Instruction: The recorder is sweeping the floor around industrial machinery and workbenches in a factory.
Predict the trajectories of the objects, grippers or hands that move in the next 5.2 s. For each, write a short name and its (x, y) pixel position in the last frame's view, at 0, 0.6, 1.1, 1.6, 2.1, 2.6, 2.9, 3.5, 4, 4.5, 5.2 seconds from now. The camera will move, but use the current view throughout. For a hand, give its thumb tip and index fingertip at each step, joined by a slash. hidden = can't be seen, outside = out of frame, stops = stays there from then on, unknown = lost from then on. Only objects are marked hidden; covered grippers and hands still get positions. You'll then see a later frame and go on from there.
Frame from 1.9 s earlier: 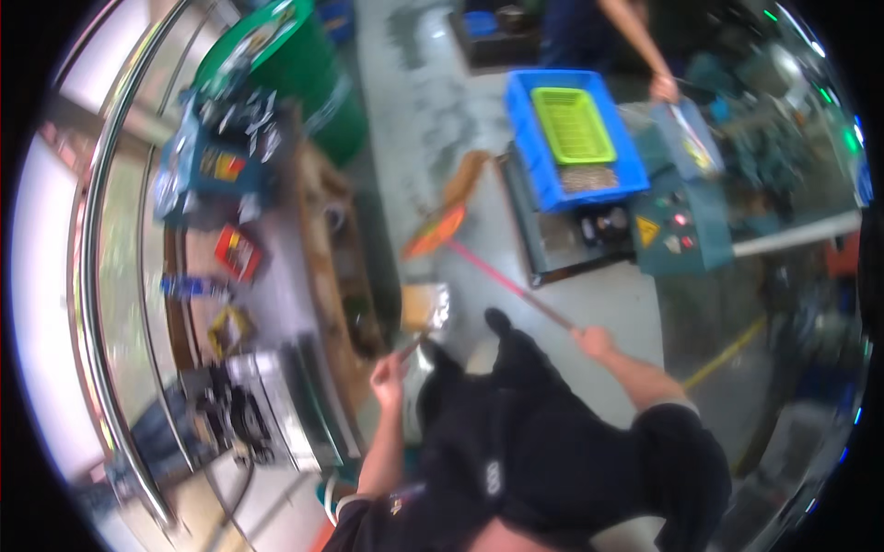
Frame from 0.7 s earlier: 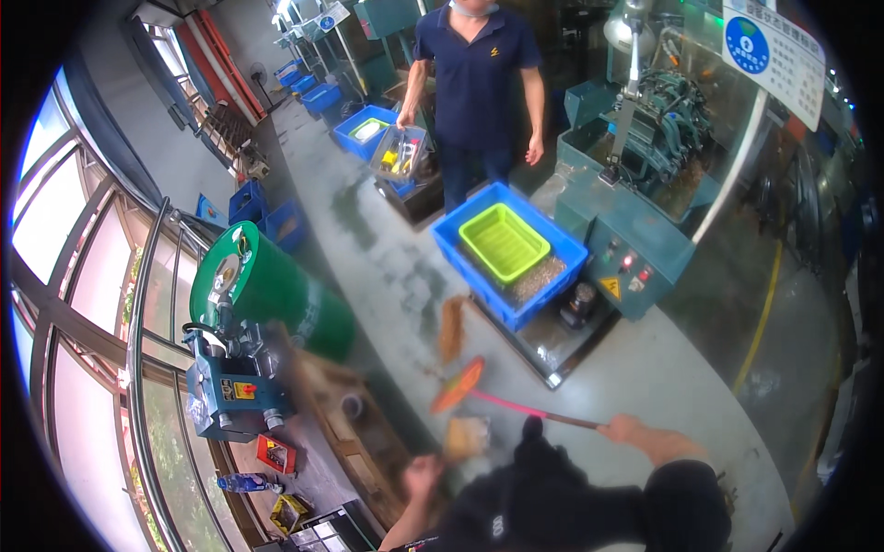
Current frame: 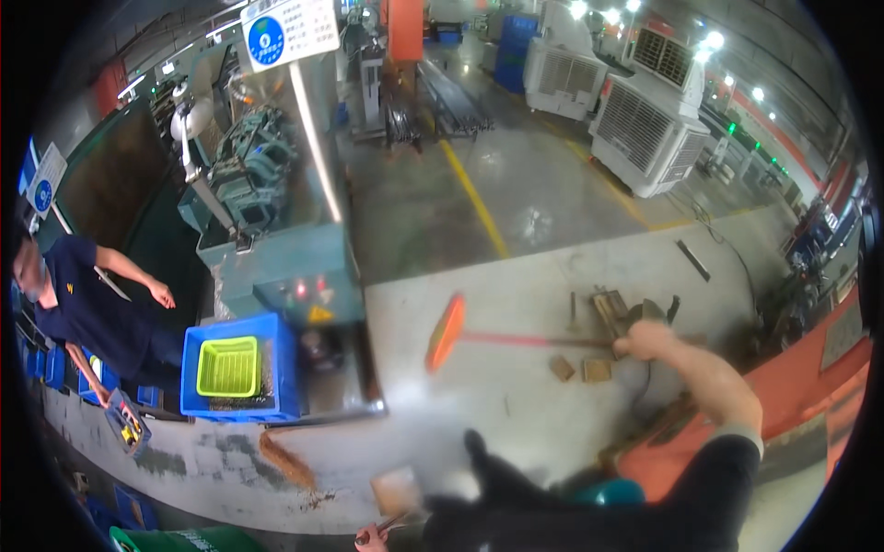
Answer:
orange broom with pink handle: (508, 339) (558, 162) (500, 365) (460, 458) (449, 475) (443, 478) (436, 479) (444, 460) (405, 469) (385, 457) (367, 448)
long-handled metal dustpan: (396, 495) (406, 494) (406, 482) (396, 502) (398, 514) (398, 516) (399, 519) (407, 527) (404, 526) (387, 529) (369, 508)
left hand: (372, 529)/(374, 534) (396, 527)/(398, 528) (395, 519)/(398, 519) (388, 538)/(394, 539) (390, 549)/(389, 549) (394, 551)/(392, 549) outside outside outside outside (346, 529)/(352, 529)
right hand: (619, 344)/(635, 339) (635, 205)/(643, 197) (577, 364)/(588, 364) (535, 408)/(546, 407) (528, 420)/(539, 418) (534, 434)/(542, 429) (528, 431)/(537, 428) (528, 413)/(535, 405) (484, 431)/(504, 418) (452, 415)/(468, 403) (443, 387)/(457, 374)

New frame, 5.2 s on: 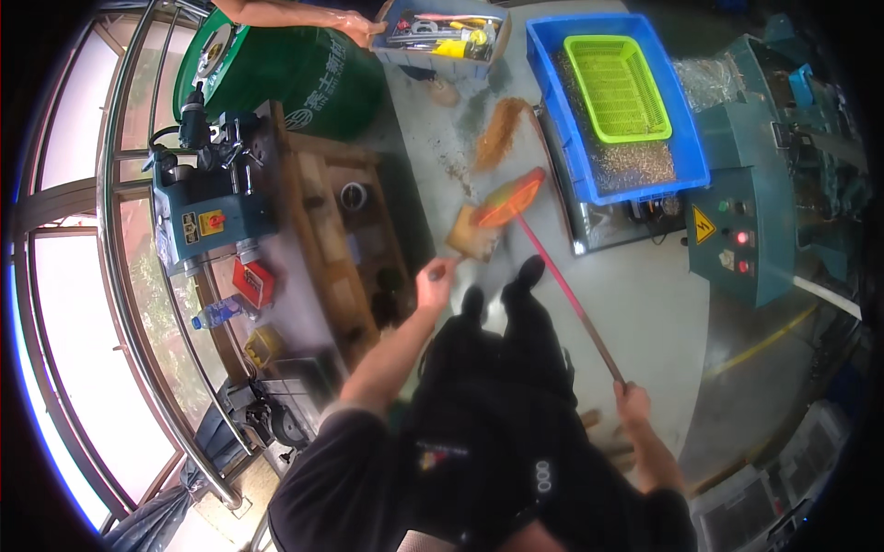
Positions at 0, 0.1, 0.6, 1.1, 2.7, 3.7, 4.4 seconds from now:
orange broom with pink handle: (555, 272) (560, 271) (551, 268) (549, 257) (577, 291) (557, 251) (543, 290)
long-handled metal dustpan: (472, 237) (487, 227) (519, 196) (511, 194) stops
left hand: (452, 264)/(453, 268) (473, 253)/(473, 253) (527, 248)/(523, 240) (496, 269)/(508, 257) (479, 187)/(477, 189) (476, 337)/(482, 338) (571, 451)/(574, 448)
right hand: (616, 384)/(624, 394) (620, 382)/(628, 392) (591, 372)/(597, 389) (598, 366)/(607, 388) (625, 428)/(629, 434) (649, 242)/(672, 252) (558, 230)/(587, 223)

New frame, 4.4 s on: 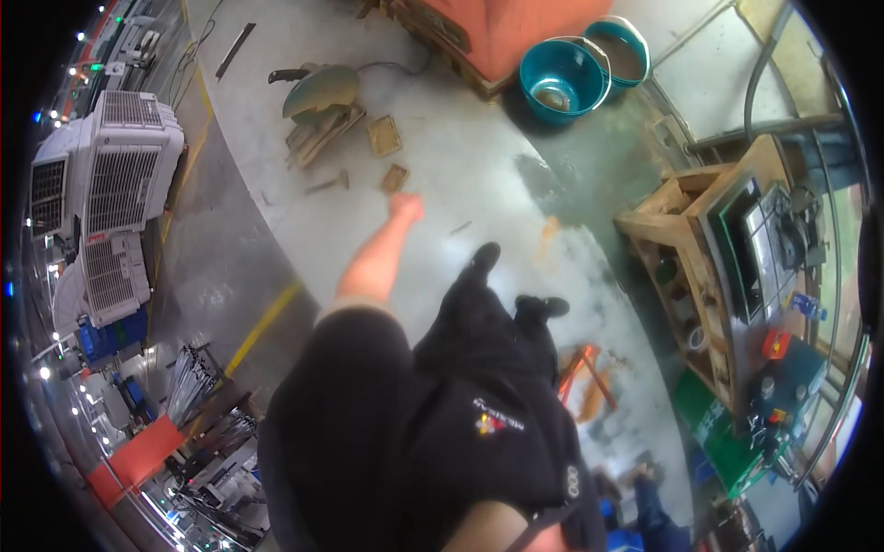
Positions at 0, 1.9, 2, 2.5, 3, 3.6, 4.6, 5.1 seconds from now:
orange broom with pink handle: (566, 386) (555, 405) (559, 408) (573, 395) (576, 407) (572, 404) (567, 397) (561, 381)
long-handled metal dustpan: (588, 364) (582, 367) (581, 376) (590, 354) (592, 351) (598, 347) (609, 345) (610, 345)
left hand: (418, 198)/(418, 206) (585, 401)/(589, 402) (587, 409)/(588, 412) (606, 394)/(608, 388) (617, 397)/(617, 392) (627, 392)/(627, 386) (638, 394)/(640, 387) (639, 397)/(641, 390)
right hand: (583, 458)/(568, 471) (498, 416)/(477, 407) (503, 414)/(484, 405) (524, 382)/(502, 366) (533, 384)/(513, 368) (538, 388)/(522, 373) (530, 371)/(517, 360) (522, 350)/(505, 339)

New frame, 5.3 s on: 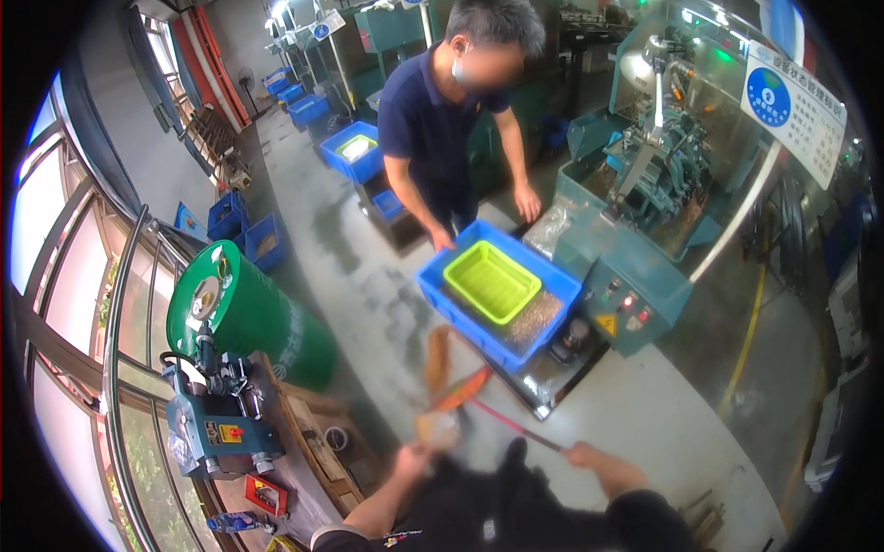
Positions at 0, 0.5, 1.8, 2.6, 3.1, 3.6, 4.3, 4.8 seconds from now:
orange broom with pink handle: (506, 421) (507, 422) (518, 422) (479, 413) (474, 383) (476, 377) (470, 391) (464, 425)
long-handled metal dustpan: (437, 432) (435, 436) (436, 429) (374, 418) (379, 401) (384, 384) (378, 401) (368, 425)
left hand: (430, 450)/(429, 453) (425, 446)/(422, 446) (410, 455)/(412, 457) (365, 438)/(367, 441) (363, 423)/(366, 425) (374, 421)/(377, 423) (369, 433)/(372, 434) (366, 447)/(368, 449)
right hand: (565, 457)/(565, 459) (562, 454)/(566, 455) (584, 458)/(594, 462) (540, 457)/(552, 466) (533, 420)/(547, 429) (540, 412)/(554, 420) (522, 425)/(537, 432) (530, 464)/(548, 471)

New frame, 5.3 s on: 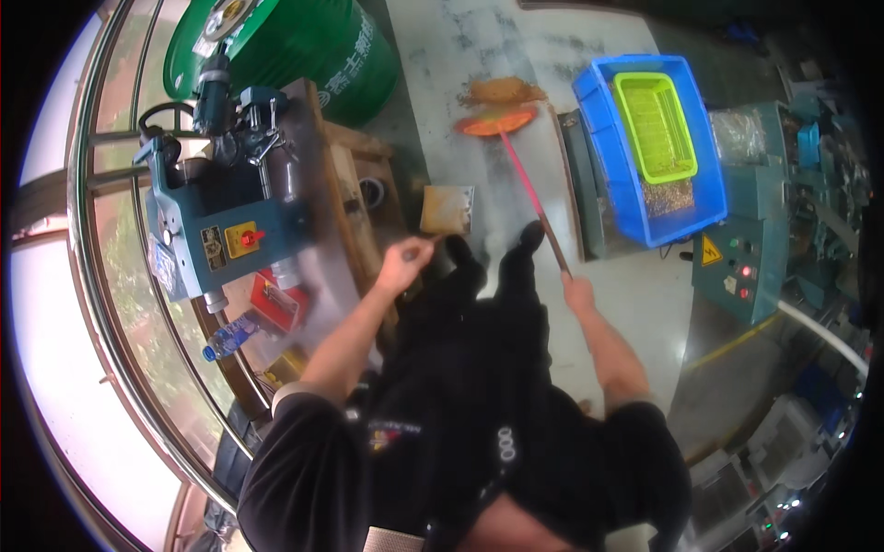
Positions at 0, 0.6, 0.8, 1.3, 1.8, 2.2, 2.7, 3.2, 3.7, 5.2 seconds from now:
orange broom with pink handle: (529, 188) (569, 193) (571, 190) (507, 213) (484, 118) (499, 86) (515, 59) (464, 137) (512, 27) (559, 31)
long-handled metal dustpan: (446, 213) (485, 196) (507, 186) (480, 267) (454, 245) (447, 222) (448, 238) (447, 247) (447, 178) (436, 96)
left hand: (428, 250)/(429, 249) (505, 235)/(502, 235) (511, 242)/(508, 241) (503, 317)/(501, 314) (501, 296)/(501, 296) (503, 289)/(501, 287) (506, 310)/(503, 306) (509, 325)/(505, 320) (492, 269)/(489, 264) (444, 187)/(445, 183)
right hand: (563, 271)/(569, 287) (626, 292)/(631, 307) (632, 288)/(635, 303) (602, 222)/(617, 221) (541, 68)/(547, 56) (567, 25)/(577, 14) (567, 5)/outside (499, 79)/(507, 66) outside (621, 15)/(633, 12)

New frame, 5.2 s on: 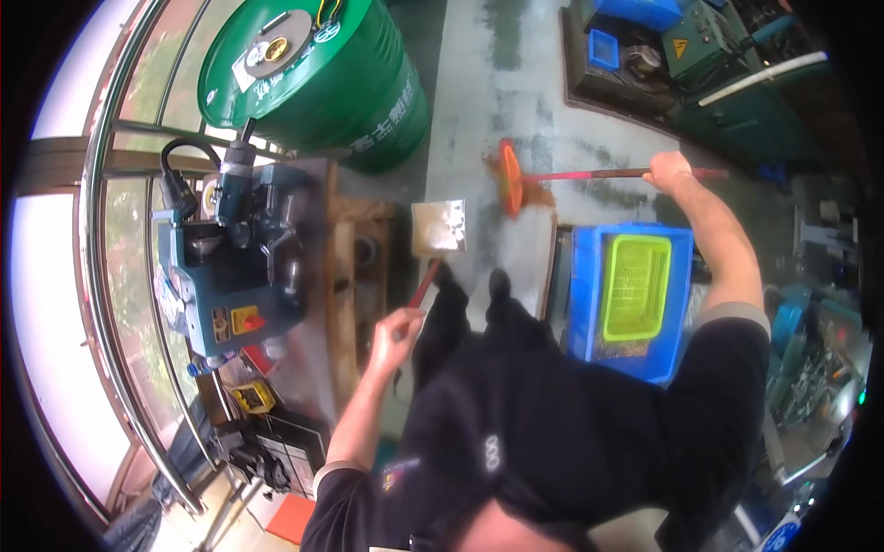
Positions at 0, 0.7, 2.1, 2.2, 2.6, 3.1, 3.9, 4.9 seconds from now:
orange broom with pink handle: (580, 175) (535, 276) (532, 129) (542, 107) (533, 114) (535, 157) (541, 75) (528, 136)
long-handled metal dustpan: (438, 230) (443, 208) (473, 106) (477, 108) (463, 116) (468, 125) (483, 94) (480, 142)
left hand: (419, 321)/(421, 316) (406, 264)/(408, 262) (421, 160)/(425, 161) (423, 162)/(426, 163) (415, 165)/(419, 166) (412, 166)/(415, 167) (418, 144)/(420, 148) (408, 173)/(411, 174)
right hand: (646, 179)/(659, 176) (541, 394)/(543, 405) (536, 193)/(537, 210) (545, 158)/(546, 177) (551, 175)/(554, 192) (541, 248)/(542, 267) (544, 126)/(543, 144) (523, 247)/(520, 260)

